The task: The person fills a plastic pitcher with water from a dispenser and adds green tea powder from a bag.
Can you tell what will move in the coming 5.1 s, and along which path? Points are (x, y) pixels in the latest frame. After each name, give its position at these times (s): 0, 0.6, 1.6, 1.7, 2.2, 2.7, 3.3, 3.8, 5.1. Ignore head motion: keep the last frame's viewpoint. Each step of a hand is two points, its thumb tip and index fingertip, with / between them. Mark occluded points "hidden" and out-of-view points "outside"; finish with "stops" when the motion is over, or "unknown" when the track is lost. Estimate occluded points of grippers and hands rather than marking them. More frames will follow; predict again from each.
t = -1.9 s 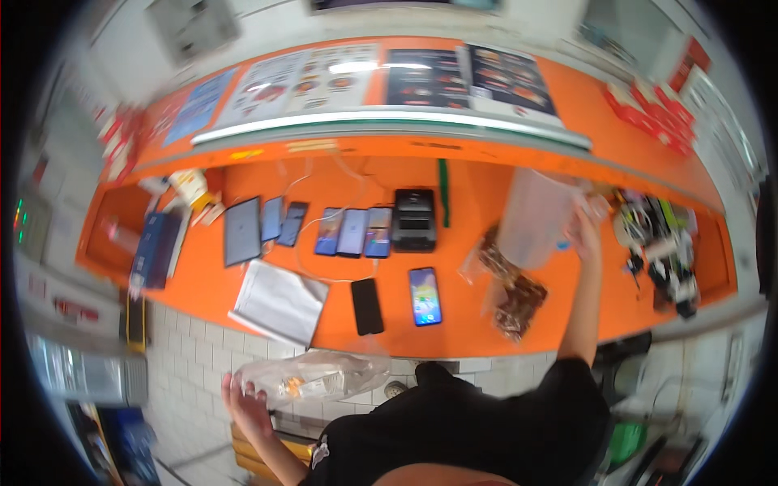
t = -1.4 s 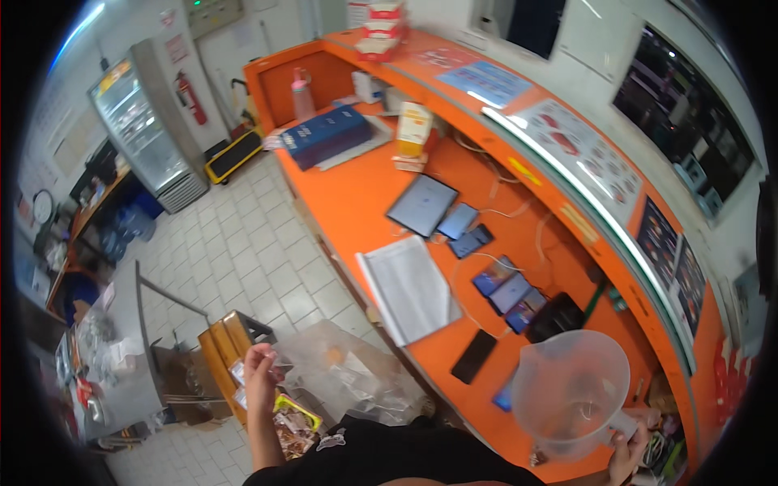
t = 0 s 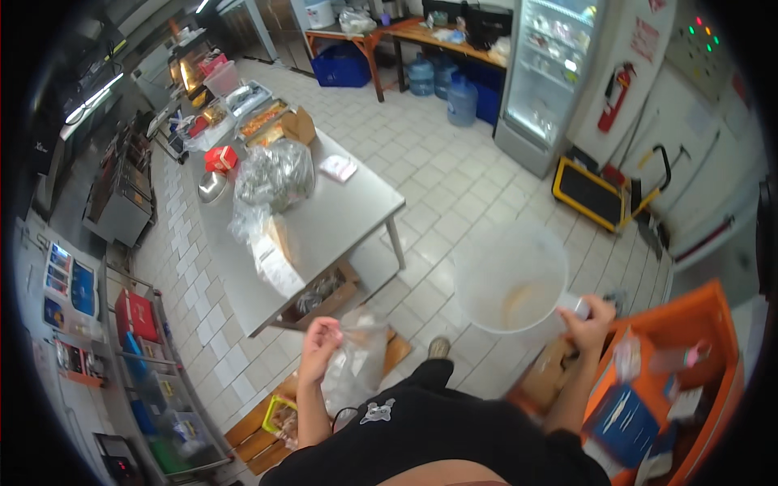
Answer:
translucent plastic pitcher: (511, 278) (559, 182) (471, 69) (458, 62) (373, 34) (363, 24) (358, 0) (355, 3) outside
clear plastic bag with orange label: (356, 362) (417, 141) (295, 127) (300, 137) (290, 159) hidden hidden hidden hidden
left hand: (342, 336)/(337, 324) (394, 112)/(375, 95) (256, 114)/(252, 112) (263, 128)/(259, 124) (274, 160)/(249, 153) (301, 60)/(292, 55) (295, 69)/(289, 66) (316, 36)/(315, 32) (311, 43)/(314, 42)
right hand: (560, 308)/(582, 308) (582, 182)/(593, 187) (480, 54)/(486, 55) (463, 50)/(468, 50) (388, 27)/(389, 27) (373, 11)/(373, 14) outside outside outside

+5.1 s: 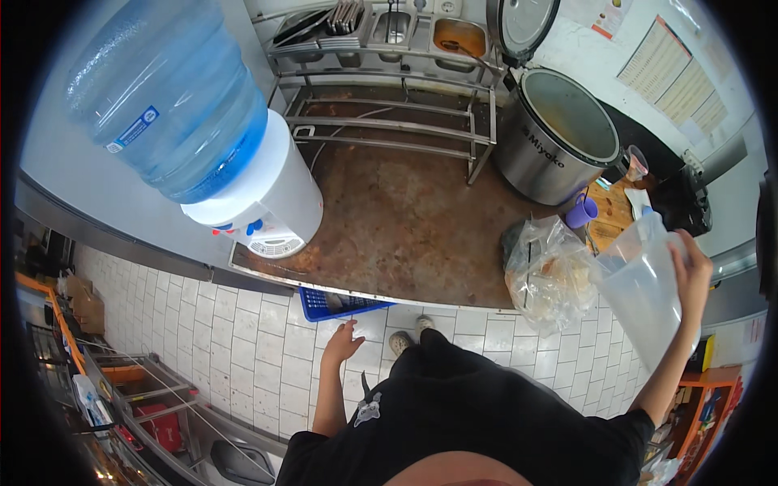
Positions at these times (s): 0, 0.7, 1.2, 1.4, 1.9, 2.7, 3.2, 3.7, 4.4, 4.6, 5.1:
translucent plastic pitcher: (644, 292) (410, 252) (276, 293) (263, 290) (277, 292) (272, 288) (262, 288) (271, 288) (271, 289) (265, 291) (262, 292)
left hand: (362, 339)/(353, 321) (311, 324)/(304, 315) (227, 256)/(220, 241) (245, 266)/(238, 242) (255, 286)/(259, 241) (258, 249)/(267, 232) (267, 251)/(275, 231) (266, 252)/(274, 233) (260, 255)/(270, 233) (264, 259)/(274, 231) (267, 259)/(277, 231)
right hand: (676, 247)/(683, 234) (481, 236)/(489, 223) (303, 265)/(308, 263) (294, 261)/(299, 261) (284, 255)/(290, 256) (278, 257)/(285, 255) (292, 258)/(298, 258) (291, 261)/(294, 261) (284, 258)/(290, 258) (289, 257)/(295, 259) (295, 254)/(301, 258)

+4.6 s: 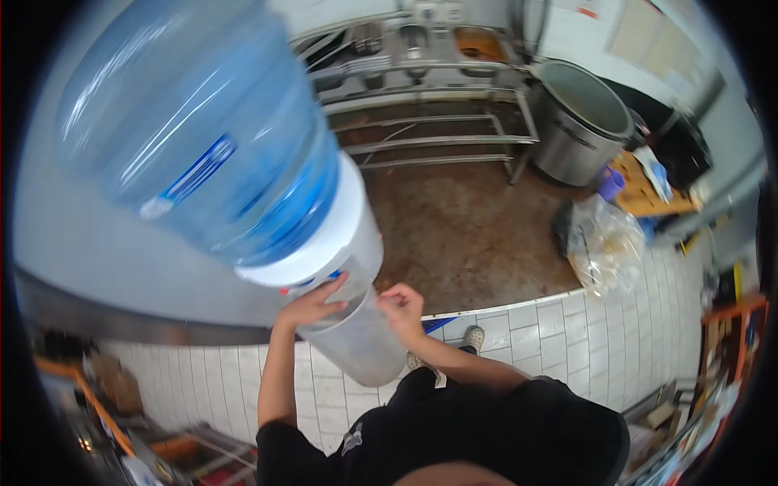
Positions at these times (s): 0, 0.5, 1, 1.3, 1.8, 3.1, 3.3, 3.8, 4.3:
translucent plastic pitcher: (359, 339) (355, 341) (356, 340) (354, 340) (352, 339) (357, 337) (365, 329) (349, 289) (329, 295)
left hand: (346, 306)/(346, 274) (349, 304)/(348, 273) (347, 304)/(345, 272) (347, 303)/(346, 272) (347, 300)/(347, 270) (356, 297)/(352, 264) (370, 271)/(367, 254) (360, 249)/(353, 239) (340, 233)/(332, 230)
right hand: (377, 297)/(384, 297) (383, 292)/(391, 295) (380, 293)/(388, 295) (380, 292)/(388, 296) (383, 291)/(390, 295) (390, 284)/(394, 284) (397, 271)/(398, 276) (370, 265)/(371, 265) (338, 301)/(334, 295)

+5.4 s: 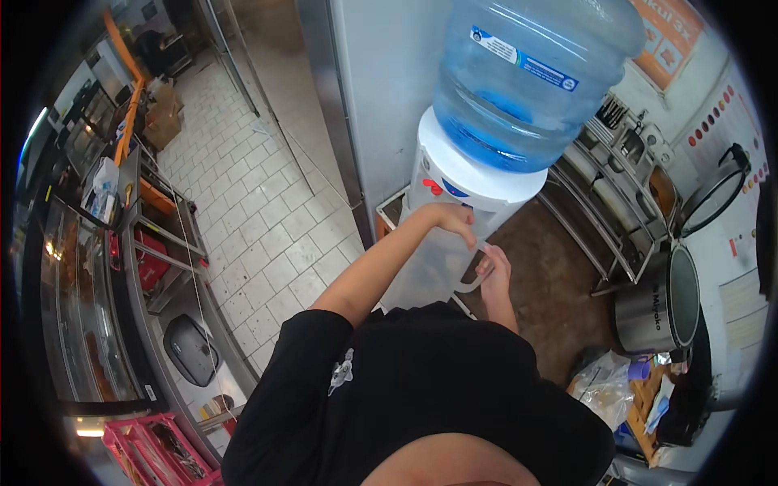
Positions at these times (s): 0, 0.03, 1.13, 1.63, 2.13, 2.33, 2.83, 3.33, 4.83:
right hand: (489, 248)/(489, 249) (486, 250)/(487, 250) (480, 252)/(481, 257) (480, 254)/(479, 257) (479, 253)/(478, 256) (479, 253)/(478, 256) (479, 254)/(477, 257) (480, 254)/(479, 258) (472, 253)/(470, 253)

